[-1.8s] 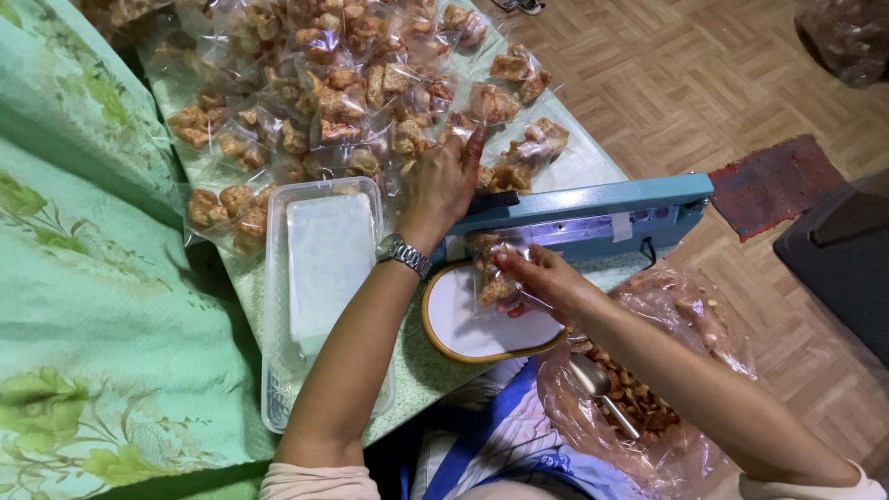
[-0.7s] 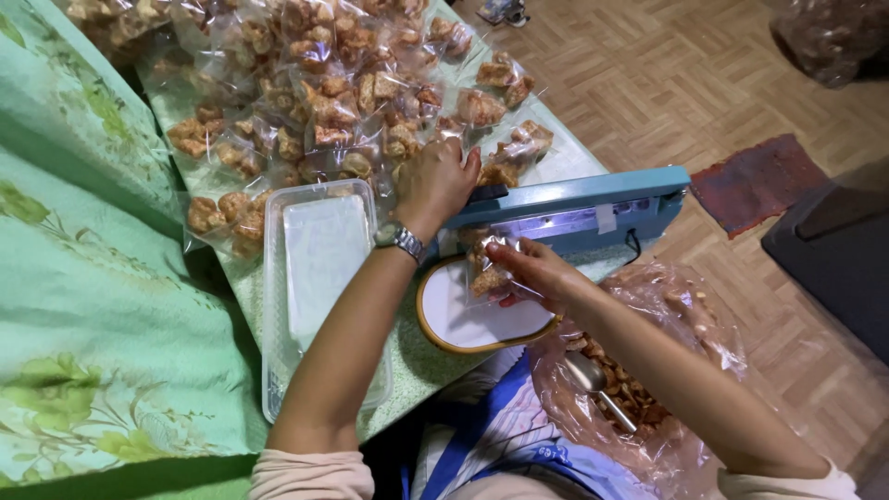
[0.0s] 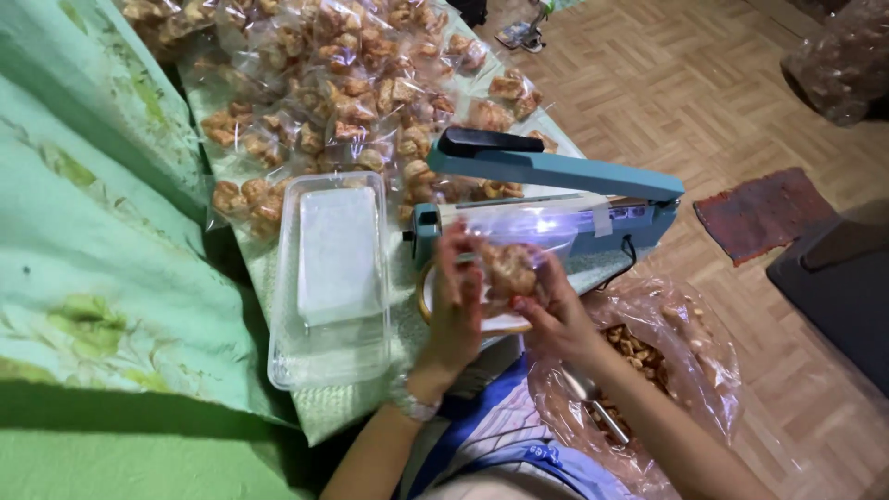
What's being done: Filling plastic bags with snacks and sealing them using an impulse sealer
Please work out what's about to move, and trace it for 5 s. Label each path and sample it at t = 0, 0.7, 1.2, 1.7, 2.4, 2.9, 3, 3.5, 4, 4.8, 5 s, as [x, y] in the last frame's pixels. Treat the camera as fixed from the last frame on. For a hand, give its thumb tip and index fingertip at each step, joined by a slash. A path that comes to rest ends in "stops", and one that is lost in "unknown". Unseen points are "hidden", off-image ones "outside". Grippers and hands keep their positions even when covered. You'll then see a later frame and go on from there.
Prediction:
small clear snack bag: [508, 264] [511, 332] hidden hidden hidden hidden hidden hidden hidden hidden hidden
small clear snack bag: hidden hidden [357, 302] [394, 306] [597, 363] [565, 363] [565, 359] [566, 362] [573, 361] [571, 356] [571, 350]
metal scoop: [583, 386] [583, 386] [583, 386] [594, 380] [608, 372] [582, 376] [582, 373] [607, 369] [605, 361] stops
left hand: [471, 267]/[461, 230] [391, 270]/[359, 221] [358, 323]/[359, 305] [397, 315]/[399, 305] [598, 372]/[598, 364] [566, 366]/[565, 362] [564, 362]/[563, 358] [562, 370]/[564, 364] [571, 375]/[576, 367] [569, 368]/[574, 363] [567, 363]/[573, 359]
right hand: [503, 306]/[513, 251] [524, 331]/[500, 301] [427, 305]/[443, 200] [470, 341]/[476, 278] [649, 400]/[647, 388] [600, 396]/[595, 402] [598, 394]/[594, 401] [609, 383]/[609, 384] [613, 390]/[620, 389] [605, 389]/[617, 382] [608, 388]/[624, 379]

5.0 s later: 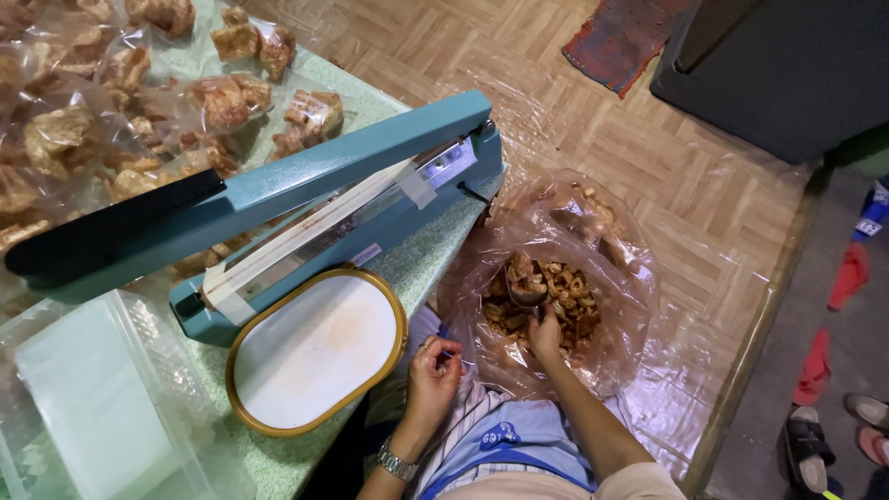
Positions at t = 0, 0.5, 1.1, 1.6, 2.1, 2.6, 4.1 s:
small clear snack bag: [458, 343] [485, 310] [534, 332] [543, 329] [545, 330] [543, 325] [570, 323]
metal scoop: [526, 287] [552, 315] [597, 366] [615, 376] [608, 381] [612, 394] [687, 426]
left hand: [459, 360]/[463, 353] [489, 323]/[493, 315] [531, 327]/[537, 320] [540, 325]/[549, 309] [542, 327]/[547, 308] [537, 327]/[539, 310] [557, 327]/[563, 303]
right hand: [535, 319]/[547, 301] [566, 349]/[569, 329] [621, 364]/[616, 344] [627, 366]/[624, 346] [629, 344]/[626, 350] [639, 328]/[634, 340] [669, 373]/[663, 352]

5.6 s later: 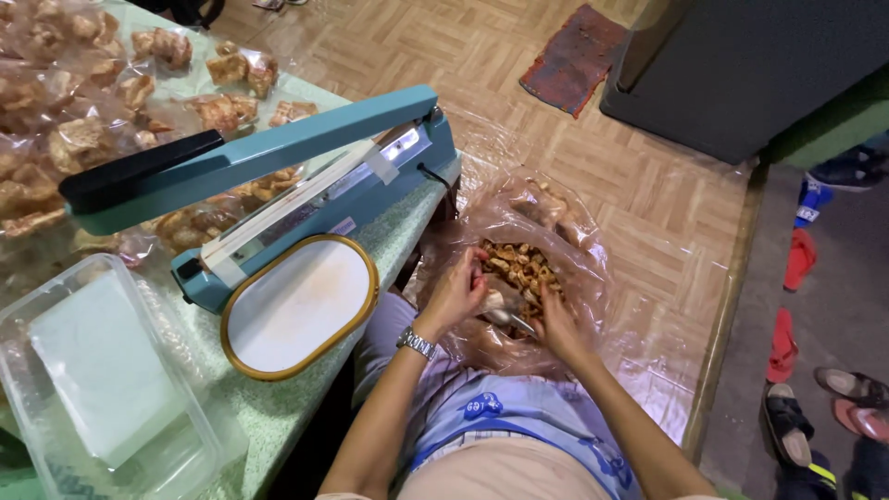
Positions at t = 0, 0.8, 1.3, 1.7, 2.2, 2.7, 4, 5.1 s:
small clear snack bag: [496, 287] [507, 301] [503, 275] [505, 294] [489, 298] [353, 276] [276, 308] [302, 288]
left hand: [482, 287]/[485, 261] [498, 352]/[517, 296] [521, 333]/[500, 269] [518, 329]/[497, 260] [496, 358]/[489, 294] [317, 370]/[310, 261] [219, 296]/[216, 271] [243, 261]/[231, 258]
right hand: [537, 326]/[544, 290] [501, 264]/[509, 262] [525, 271]/[517, 256] [528, 305]/[512, 305] [527, 350]/[507, 218] [376, 316]/[366, 285] [285, 272]/[273, 255] [296, 227]/[302, 227]

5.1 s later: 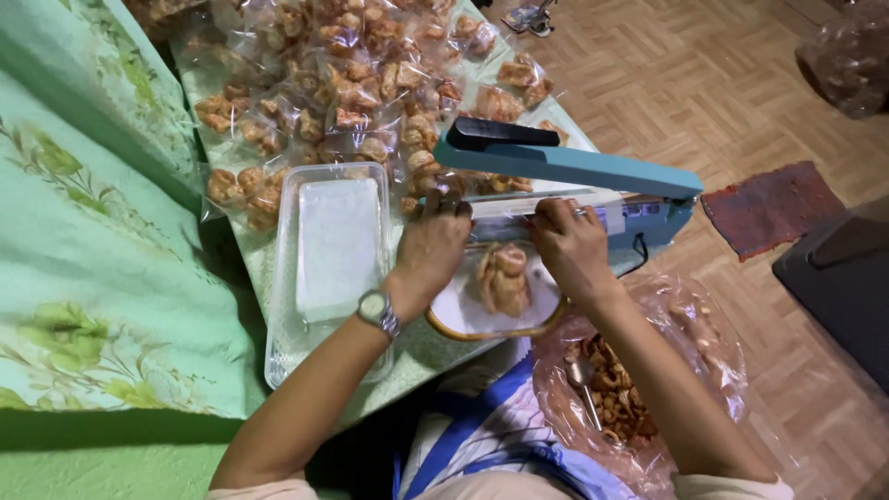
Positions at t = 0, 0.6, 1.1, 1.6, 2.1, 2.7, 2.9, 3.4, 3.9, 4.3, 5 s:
blue impulse sealer arm: [567, 164] [567, 164] [558, 167] [557, 188] [561, 193] [572, 195] [571, 195] [570, 195] [571, 196] [571, 196] [580, 182]
small clear snack bag: [503, 274] [494, 255] [498, 253] [503, 261] [498, 262] [498, 260] [494, 259] [494, 260] [495, 259] [497, 257] [503, 256]
left hand: [469, 226]/[461, 219] [462, 210]/[457, 201] [467, 186]/[482, 204] [455, 171]/[472, 183] [474, 163]/[459, 179] [484, 150]/[463, 166] [483, 151]/[462, 167] [484, 151]/[464, 168] [482, 151]/[463, 167] [482, 150]/[464, 166] [516, 113]/[497, 124]
right hand: [527, 224]/[533, 226] [515, 211]/[521, 208] [534, 167]/[534, 164] [442, 128]/[456, 103] [483, 108]/[462, 98] [510, 238]/[504, 249] [495, 243]/[509, 246] stops

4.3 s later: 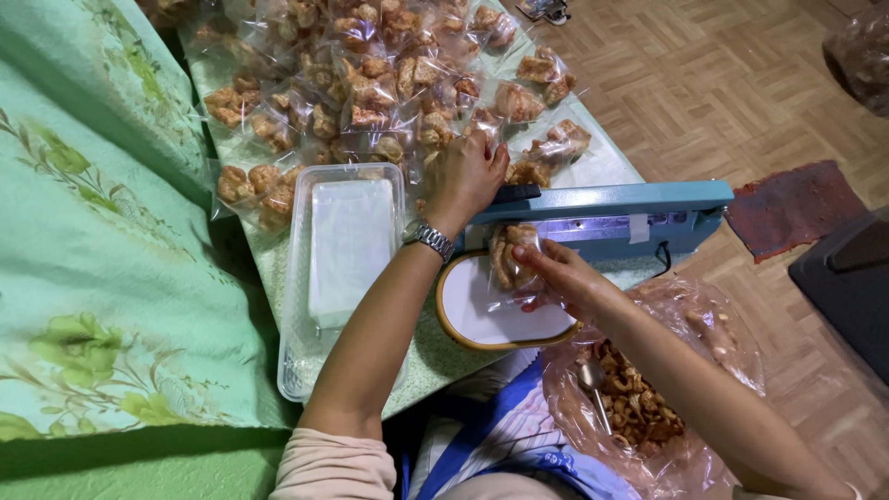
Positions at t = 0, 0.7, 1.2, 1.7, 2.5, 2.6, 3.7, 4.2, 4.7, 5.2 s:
blue impulse sealer arm: [597, 200] [608, 186] [593, 161] stops
small clear snack bag: [515, 260] [522, 258] [547, 284] [469, 238] hidden hidden hidden hidden hidden hidden
small clear snack bag: hidden hidden hidden [359, 310] [406, 312] [536, 353] [610, 371] [612, 365] [605, 367] [606, 360]
metal scoop: [592, 378] [592, 378] [592, 378] [592, 378] hidden hidden [595, 358] [582, 360] [591, 360] [615, 357]
left hand: [506, 150]/[485, 165] [544, 113]/[523, 123] [412, 226]/[394, 201] [367, 334]/[361, 315] [420, 305]/[416, 301] [522, 352]/[525, 350] [598, 383]/[612, 380] [601, 372]/[608, 368] [591, 371]/[601, 367] [590, 367]/[598, 364]
right hand: [516, 248]/[521, 248] [519, 252]/[524, 247] [545, 311]/[541, 266] [540, 319]/[513, 261] [508, 338]/[518, 298] [550, 341]/[560, 299] [608, 398]/[621, 388] [589, 394]/[598, 386] [603, 372]/[595, 383] [617, 368]/[605, 377]

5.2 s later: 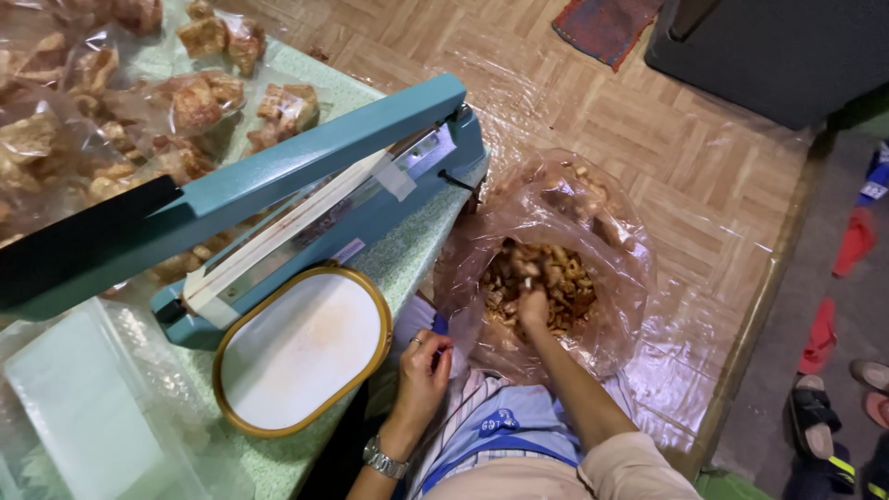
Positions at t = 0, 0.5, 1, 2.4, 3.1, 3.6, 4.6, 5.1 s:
small clear snack bag: [458, 337] [456, 330] [465, 334] [527, 310] [505, 324] [510, 358] [486, 337] [481, 314]
metal scoop: [522, 272] [523, 278] [542, 292] [562, 314] hidden hidden [502, 294] [502, 294]
left hand: [446, 355]/[451, 347] [445, 348]/[450, 341] [458, 343]/[462, 336] [523, 310]/[524, 304] [490, 315]/[492, 309] [478, 404]/[531, 359] [505, 367]/[487, 317] [476, 338]/[468, 289]
right hand: [525, 286]/[521, 298] [530, 307]/[526, 308] [554, 329]/[559, 316] [618, 335]/[612, 336] [526, 346]/[538, 304] [521, 319]/[539, 316] [569, 268]/[563, 254] [573, 304]/[564, 293]

